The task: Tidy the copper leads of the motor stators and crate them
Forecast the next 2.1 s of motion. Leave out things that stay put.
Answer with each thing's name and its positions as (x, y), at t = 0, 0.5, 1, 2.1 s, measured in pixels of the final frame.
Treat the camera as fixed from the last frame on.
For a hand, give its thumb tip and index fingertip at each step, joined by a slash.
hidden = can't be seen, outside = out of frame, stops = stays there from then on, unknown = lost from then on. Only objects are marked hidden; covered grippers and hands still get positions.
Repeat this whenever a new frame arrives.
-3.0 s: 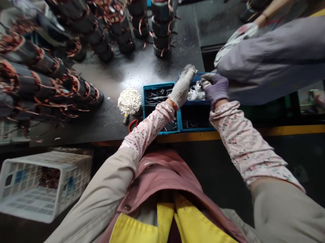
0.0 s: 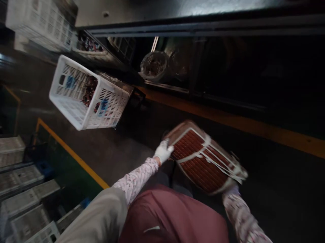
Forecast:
stool with brown strapped cushion: (203, 159) (195, 161) (189, 162) (238, 222)
white plastic crate of stators: (89, 96) (89, 96) (92, 95) (111, 106)
left hand: (172, 145)/(168, 139) (185, 168)/(187, 159) (96, 120)/(95, 120) (145, 138)/(144, 133)

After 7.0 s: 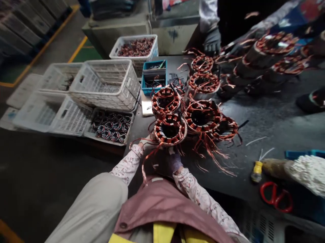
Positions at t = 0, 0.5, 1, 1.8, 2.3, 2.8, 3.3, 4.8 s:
tall stack of copper-wound stators: (169, 132) (165, 125) (163, 121) stops
copper-wound stator with black sleeve: (226, 128) (226, 128) (216, 126) (238, 168) (217, 167) (218, 167) (219, 164) (208, 109)
bundle of white ties: (302, 172) (302, 172) (302, 172) (306, 166) (297, 161) (291, 159) (301, 168) (305, 172)
right hand: (163, 153)/(163, 147) (178, 155)/(179, 155) (226, 157)/(225, 151) (290, 169)/(304, 167) (295, 160)/(308, 158) (304, 158)/(318, 155) (298, 166)/(301, 160) unknown

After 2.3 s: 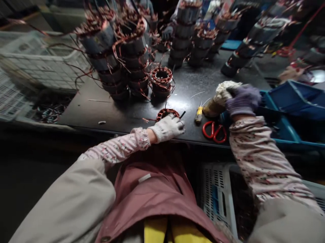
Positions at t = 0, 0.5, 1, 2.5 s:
copper-wound stator with black sleeve: (168, 119) (170, 121) (171, 120) (157, 68)
left hand: (176, 130)/(181, 130) (172, 125)/(178, 114) (169, 137)/(173, 125) (158, 114)/(162, 115)
right hand: (219, 93)/(228, 93) (224, 89)/(232, 89) (220, 94)/(222, 90) unknown

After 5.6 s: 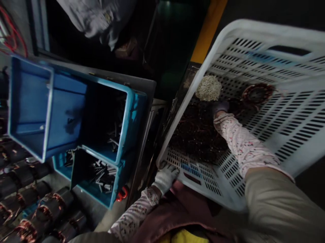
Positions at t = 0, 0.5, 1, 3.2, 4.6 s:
white plastic crate of stators: (244, 118) (174, 193) stops
copper-wound stator with white sleeve: hidden hidden hidden (31, 211) (69, 238)
left hand: (174, 175)/(178, 172) (143, 201)/(148, 192) (113, 222)/(114, 213) (48, 216)/(42, 207) outside/(77, 237)

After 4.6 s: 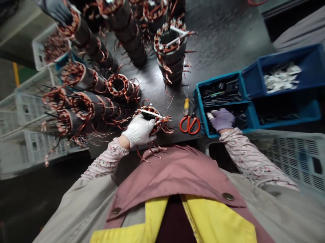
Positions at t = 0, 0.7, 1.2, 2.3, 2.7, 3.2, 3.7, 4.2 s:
black insulating sleeve: hidden (179, 119) (177, 119) (168, 120) hidden hidden hidden hidden
left hand: (154, 136)/(152, 125) (157, 134)/(157, 124) (158, 134)/(160, 124) (155, 134)/(153, 122) (154, 136)/(157, 125) (155, 135)/(159, 125) (155, 136)/(157, 127) (156, 135)/(157, 128)
right hand: (209, 115)/(211, 115) (181, 124)/(184, 121) (171, 122)/(177, 118) (219, 114)/(220, 115) (170, 122)/(174, 124) (174, 124)/(172, 122) stops

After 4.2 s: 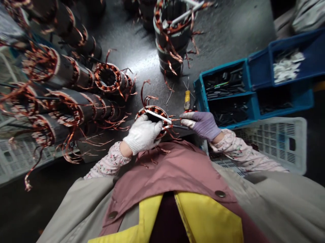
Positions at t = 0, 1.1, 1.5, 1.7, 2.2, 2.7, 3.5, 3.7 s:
copper-wound stator with white sleeve: (154, 122) (145, 122) (146, 121) (147, 121) (150, 124) (151, 124) (147, 123) (146, 123)
black insulating sleeve: hidden hidden hidden (212, 110) (171, 124) (173, 124) (168, 127) (167, 126)
left hand: (161, 136)/(160, 127) (154, 135)/(150, 127) (155, 136)/(154, 123) (155, 136)/(154, 125) (157, 138)/(157, 127) (157, 138)/(158, 126) (154, 138)/(154, 129) (154, 138)/(153, 130)
right hand: (180, 120)/(178, 118) (211, 113)/(208, 109) (221, 108)/(220, 111) (209, 110)/(206, 110) (170, 120)/(169, 118) (172, 119)/(170, 117) (170, 120)/(165, 117) (171, 122)/(168, 120)

